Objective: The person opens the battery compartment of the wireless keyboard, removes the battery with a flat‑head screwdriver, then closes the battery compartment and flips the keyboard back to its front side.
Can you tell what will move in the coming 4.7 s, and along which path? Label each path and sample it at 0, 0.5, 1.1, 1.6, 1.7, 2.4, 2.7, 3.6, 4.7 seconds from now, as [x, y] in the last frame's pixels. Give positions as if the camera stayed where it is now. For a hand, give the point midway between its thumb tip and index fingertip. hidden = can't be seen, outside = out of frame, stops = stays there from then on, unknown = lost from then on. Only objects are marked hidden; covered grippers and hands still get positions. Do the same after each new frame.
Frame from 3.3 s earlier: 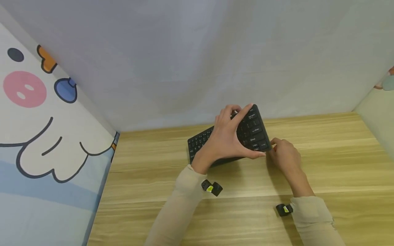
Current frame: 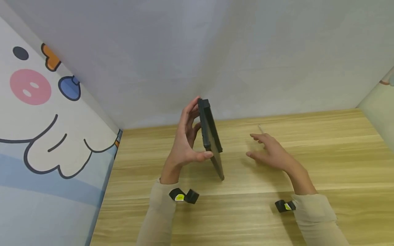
black wireless keyboard: [212, 139] [215, 139] [216, 139] [216, 140] [215, 141] [214, 144] [211, 146] [213, 152] [212, 156]
left hand: [201, 122] [205, 122] [204, 121] [197, 122] [195, 123] [180, 130] [176, 137] [175, 149] [178, 155]
right hand: [244, 143] [226, 155] [220, 160] [225, 159] [226, 158] [234, 154] [236, 153] stops

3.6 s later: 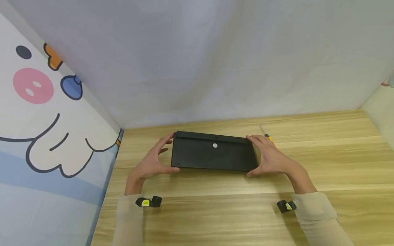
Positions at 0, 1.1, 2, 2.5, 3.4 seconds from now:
left hand: [176, 149] [180, 155] [179, 158] [180, 156] [199, 143]
right hand: [242, 153] [239, 153] [237, 153] [237, 154] [231, 144]

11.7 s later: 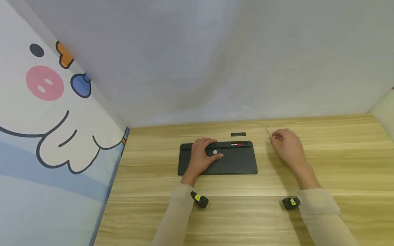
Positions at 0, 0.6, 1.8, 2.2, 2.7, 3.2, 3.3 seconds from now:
yellow-handled screwdriver: [273, 139] [274, 141] [274, 139] [273, 138] [269, 137] [262, 139] [260, 139]
right hand: [264, 136] [268, 141] [267, 138] [266, 137] [261, 137] [254, 140] [253, 140]

